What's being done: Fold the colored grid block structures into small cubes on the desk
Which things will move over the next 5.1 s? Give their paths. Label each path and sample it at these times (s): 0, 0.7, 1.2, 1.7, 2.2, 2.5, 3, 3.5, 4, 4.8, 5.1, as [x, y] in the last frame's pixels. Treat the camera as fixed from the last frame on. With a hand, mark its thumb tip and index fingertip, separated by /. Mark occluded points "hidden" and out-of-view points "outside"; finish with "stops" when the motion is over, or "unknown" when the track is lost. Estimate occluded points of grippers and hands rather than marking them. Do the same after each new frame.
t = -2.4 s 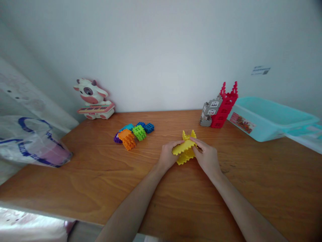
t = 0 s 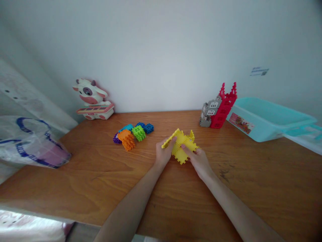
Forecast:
yellow six-tile grid panel: [180, 147] [181, 143] [169, 149] [163, 141] stops
yellow grid tiles with white window: [192, 138] [192, 138] [189, 140] [187, 141] [179, 151] [178, 150] [180, 153] [182, 151] [182, 150] [181, 149] [180, 148]
left hand: [175, 138]/[176, 138] [170, 138]/[171, 137] [161, 135]/[159, 136] [168, 138]/[165, 133] [178, 145]/[180, 142] [174, 149]/[180, 139] [172, 150]/[183, 142] [178, 151]/[182, 148] [185, 151]/[185, 151] [176, 147]/[179, 144] [176, 140]/[178, 141]
right hand: [182, 144]/[180, 145] [186, 143]/[183, 142] [192, 144]/[190, 135] [194, 146]/[190, 145] [191, 148]/[185, 146] [185, 148]/[180, 144] [186, 146]/[181, 147] [185, 147]/[182, 145] [186, 146]/[183, 143] [183, 151]/[182, 145] [184, 149]/[182, 144]

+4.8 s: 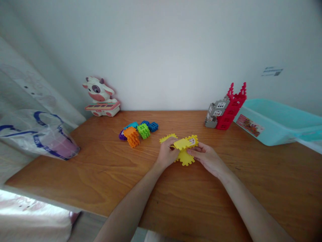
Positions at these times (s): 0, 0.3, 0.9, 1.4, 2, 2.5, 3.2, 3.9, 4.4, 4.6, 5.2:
yellow grid tiles with white window: [186, 148] [185, 147] [185, 151] [187, 149] [193, 152] [187, 145] [187, 144] [188, 141] [187, 144] [187, 143] [188, 142]
left hand: [180, 146]/[183, 143] [181, 139]/[183, 140] [181, 139]/[181, 146] [182, 139]/[182, 142] [186, 144]/[183, 146] [182, 140]/[180, 139] [183, 141]/[181, 138] [176, 135]/[179, 136] [180, 138]/[185, 140] [179, 137]/[184, 139] [178, 136]/[183, 138]
right hand: [188, 151]/[186, 144] [189, 149]/[187, 143] [187, 147]/[185, 147] [187, 145]/[186, 147] [217, 131]/[214, 135] [192, 145]/[194, 143] [192, 143]/[192, 140] [197, 141]/[195, 139] [189, 144]/[189, 139] [190, 143]/[190, 139] [191, 142]/[191, 138]

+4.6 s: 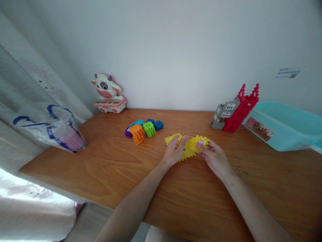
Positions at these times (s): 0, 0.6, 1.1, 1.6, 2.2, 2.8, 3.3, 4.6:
yellow grid tiles with white window: [194, 143] [196, 142] [223, 137] [193, 147] [190, 152] [189, 152] [174, 138] [193, 151]
left hand: [186, 137]/[191, 139] [185, 135]/[190, 138] [173, 127]/[177, 128] [197, 144]/[199, 147] [195, 147]/[194, 146] [189, 138]/[200, 148] [169, 127]/[176, 132] [191, 139]/[202, 148]
right hand: [198, 144]/[197, 139] [199, 142]/[198, 138] [221, 137]/[223, 135] [195, 149]/[196, 136] [185, 159]/[189, 139] [188, 159]/[187, 140] [202, 154]/[203, 145] [188, 157]/[192, 143]

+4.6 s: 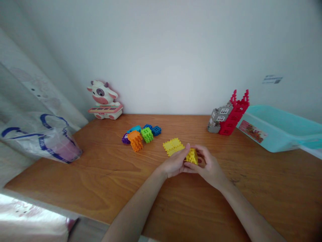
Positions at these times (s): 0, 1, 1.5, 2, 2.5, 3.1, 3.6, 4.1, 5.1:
yellow six-tile grid panel: [174, 147] [174, 147] [174, 147] [174, 147] [174, 147] [174, 147] [185, 149] [187, 147] [192, 151]
yellow grid tiles with white window: [192, 157] [177, 146] [121, 156] [123, 153] [121, 153] [120, 150] stops
left hand: [190, 144]/[200, 153] [181, 146]/[178, 142] [126, 154]/[123, 154] [122, 152]/[121, 148] [124, 154]/[123, 149] [148, 167]/[140, 167] [177, 143]/[174, 138] [179, 141]/[180, 141] [177, 140]/[176, 147]
right hand: [187, 163]/[190, 148] [188, 158]/[194, 146] [193, 152]/[200, 142] [194, 151]/[201, 142] [194, 151]/[199, 143] [186, 166]/[183, 153] [197, 153]/[194, 150] [207, 144]/[202, 139] [207, 142]/[208, 155]

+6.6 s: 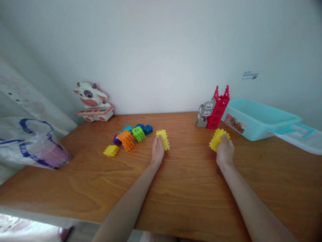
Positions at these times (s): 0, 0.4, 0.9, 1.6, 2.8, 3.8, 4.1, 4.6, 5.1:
yellow six-tile grid panel: [218, 139] [181, 146] [181, 146] [179, 152] [179, 152] [179, 148] [178, 148] [208, 137] [179, 149]
left hand: [160, 134]/[164, 138] [177, 141]/[186, 144] [181, 151]/[182, 147] [177, 146]/[177, 145] [172, 142]/[174, 144] [174, 143]/[173, 142] [175, 143]/[174, 142] [173, 140]/[175, 141] [177, 143]/[179, 141]
right hand: [225, 131]/[220, 139] [183, 143]/[182, 144] [181, 150]/[182, 136] [180, 152]/[177, 146] [178, 154]/[176, 148] [181, 145]/[181, 143] [180, 145]/[179, 143] [210, 132]/[211, 133] [181, 147]/[178, 139]

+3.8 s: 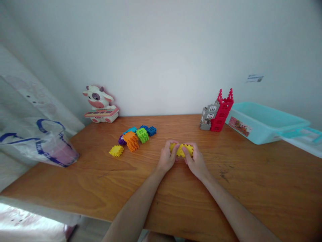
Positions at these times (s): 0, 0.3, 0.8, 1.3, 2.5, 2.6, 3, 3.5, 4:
yellow six-tile grid panel: [182, 150] [182, 150] [212, 140] [182, 151] [183, 152] [184, 154] [181, 155] stops
left hand: [178, 145]/[177, 143] [178, 145]/[177, 144] [176, 141]/[178, 143] [180, 145]/[182, 143] [190, 157]/[183, 143] [190, 162]/[189, 150] [190, 165]/[190, 155] [190, 162]/[190, 157] [189, 160]/[189, 156]
right hand: [184, 147]/[184, 145] [184, 147]/[183, 145] [213, 134]/[215, 136] [184, 149]/[181, 141] [182, 157]/[180, 145] [179, 159]/[178, 147] [178, 165]/[176, 144] [178, 165]/[175, 148] [178, 161]/[176, 149]

